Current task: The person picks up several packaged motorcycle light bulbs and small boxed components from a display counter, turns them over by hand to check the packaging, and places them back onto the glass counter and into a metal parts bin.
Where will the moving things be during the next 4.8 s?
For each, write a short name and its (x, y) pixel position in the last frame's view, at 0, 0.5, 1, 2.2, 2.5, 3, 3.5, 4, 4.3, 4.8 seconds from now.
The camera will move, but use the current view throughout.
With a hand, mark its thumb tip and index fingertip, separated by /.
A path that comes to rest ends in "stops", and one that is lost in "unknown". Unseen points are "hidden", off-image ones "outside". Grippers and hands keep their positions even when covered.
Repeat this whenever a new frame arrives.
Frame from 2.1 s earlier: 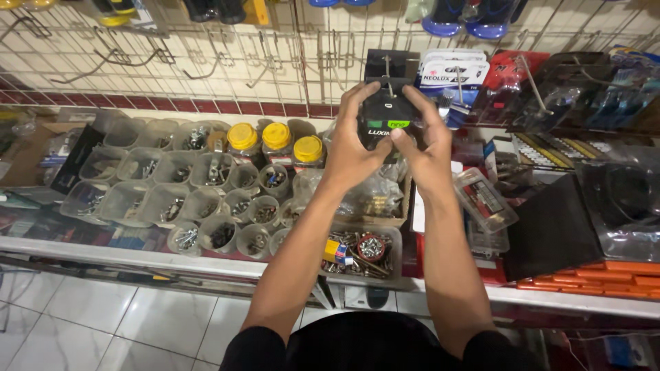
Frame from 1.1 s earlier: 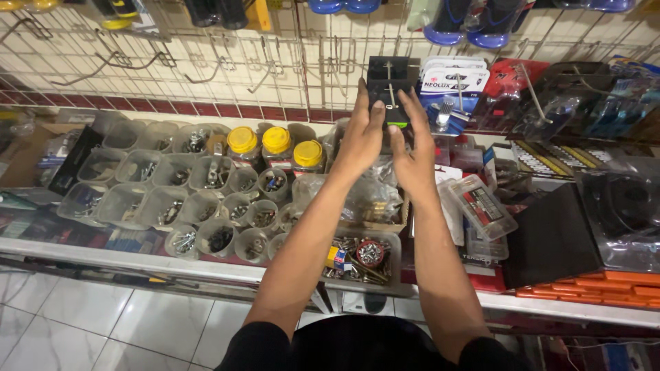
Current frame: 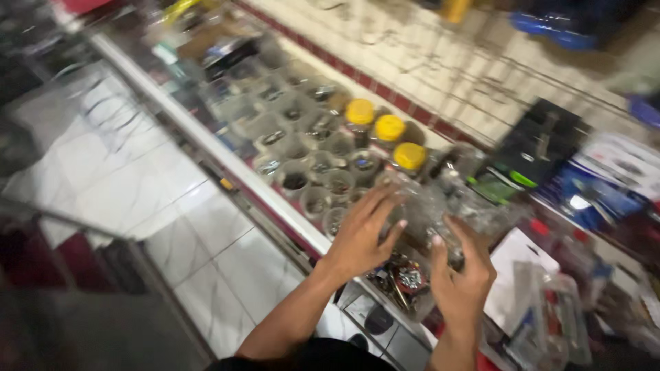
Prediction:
left hand: (401, 226)/(403, 195) (358, 259)/(353, 229) (270, 330)/(249, 304) outside outside outside unknown
right hand: (441, 238)/(451, 217) (383, 269)/(383, 245) (293, 323)/(282, 301) outside outside outside outside unknown

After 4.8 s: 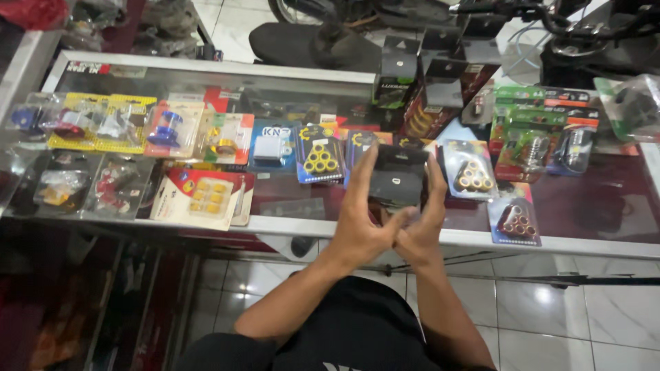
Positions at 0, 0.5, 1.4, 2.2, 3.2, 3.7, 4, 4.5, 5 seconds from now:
black and green Luximos bulb box: (397, 182) (389, 198) (386, 199) (388, 197) (390, 197) (388, 199) (390, 200) (391, 199) (389, 209)
left hand: (413, 212)/(372, 146) (412, 219)/(367, 177) (408, 234)/(368, 172) (407, 220)/(372, 167) (406, 227)/(373, 165) (409, 217)/(375, 157) (409, 218)/(387, 176) (407, 217)/(387, 179) (400, 238)/(372, 174)
right hand: (378, 207)/(432, 158) (382, 212)/(418, 174) (415, 219)/(421, 181) (393, 198)/(397, 181) (410, 193)/(421, 168) (406, 187)/(408, 165) (408, 191)/(400, 166) (406, 185)/(399, 162) (393, 236)/(415, 188)

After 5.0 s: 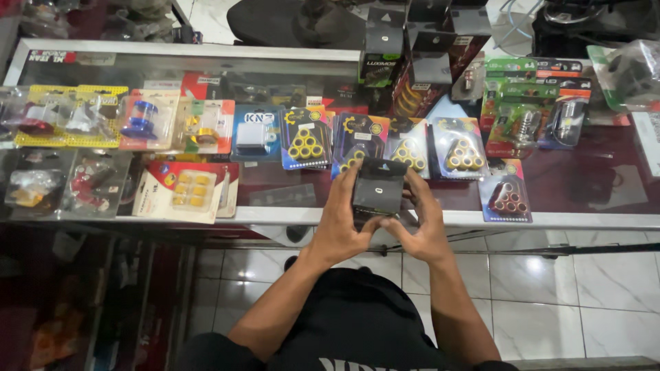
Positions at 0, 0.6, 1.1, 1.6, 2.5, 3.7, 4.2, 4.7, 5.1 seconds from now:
black and green Luximos bulb box: (378, 192) (412, 193) (469, 213) (485, 290) outside outside outside outside outside
left hand: (390, 222)/(359, 158) (413, 234)/(393, 175) (459, 254)/(461, 191) (457, 313)/(498, 255) outside outside unknown
right hand: (382, 220)/(404, 170) (414, 229)/(441, 172) (456, 250)/(501, 205) (463, 313)/(536, 299) outside outside outside unknown

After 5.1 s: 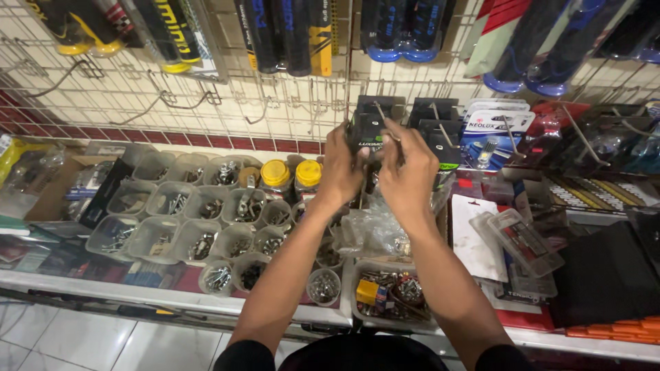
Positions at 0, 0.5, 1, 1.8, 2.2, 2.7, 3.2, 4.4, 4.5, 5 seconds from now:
black and green Luximos bulb box: (375, 132) (383, 120) (386, 118) (375, 126) (375, 126) (375, 126) hidden hidden hidden hidden
left hand: (365, 148)/(346, 116) (379, 118)/(376, 94) (378, 104)/(374, 99) (362, 133)/(356, 113) (364, 140)/(353, 117) (342, 231)/(327, 205) outside outside unknown
right hand: (389, 137)/(388, 119) (389, 135)/(382, 119) (394, 151)/(396, 121) (370, 178)/(375, 143) (371, 189)/(374, 153) (364, 246)/(352, 215) outside/(275, 368) outside outside unknown

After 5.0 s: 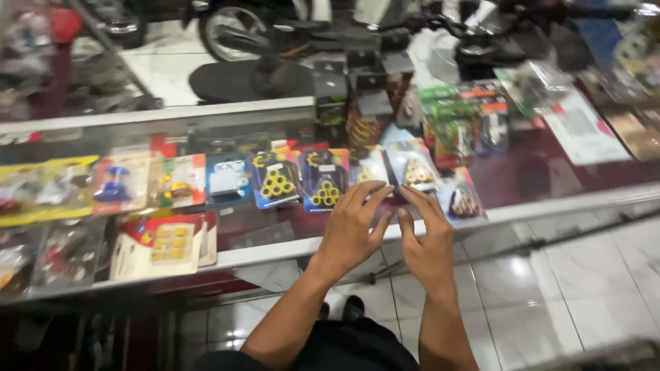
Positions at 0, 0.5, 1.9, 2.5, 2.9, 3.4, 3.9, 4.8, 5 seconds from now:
black and green Luximos bulb box: (330, 93) (330, 93) (323, 80) (310, 139) (313, 181) (375, 229) outside outside outside
left hand: (389, 217)/(391, 186) (363, 132)/(353, 105) (333, 105)/(303, 66) (312, 143)/(304, 119) (312, 185)/(307, 162) (369, 223)/(379, 212) (523, 350)/(531, 345) outside outside
right hand: (400, 208)/(402, 184) (384, 150)/(379, 127) (351, 106)/(350, 73) (328, 180)/(321, 128) (314, 214)/(319, 171) (359, 257)/(383, 220) outside outside outside

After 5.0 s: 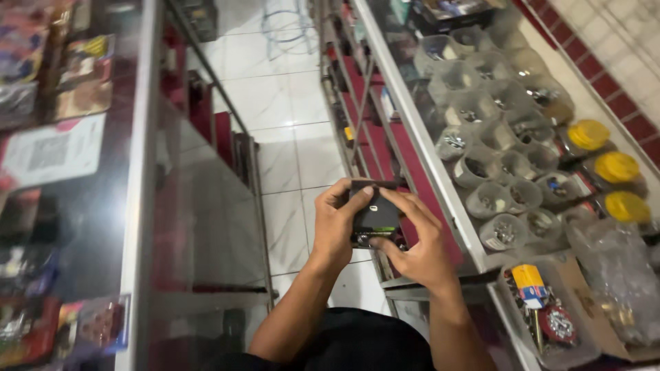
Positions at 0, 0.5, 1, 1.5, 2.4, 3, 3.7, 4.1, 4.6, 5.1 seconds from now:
black and green Luximos bulb box: (375, 214) (394, 193) (497, 216) outside outside outside outside outside outside outside
left hand: (370, 191)/(372, 187) (399, 178)/(402, 177) (498, 210)/(504, 212) outside outside outside outside outside outside outside
right hand: (371, 238)/(384, 190) (387, 215)/(413, 181) (472, 236)/(520, 213) (630, 267)/outside outside outside outside outside outside outside

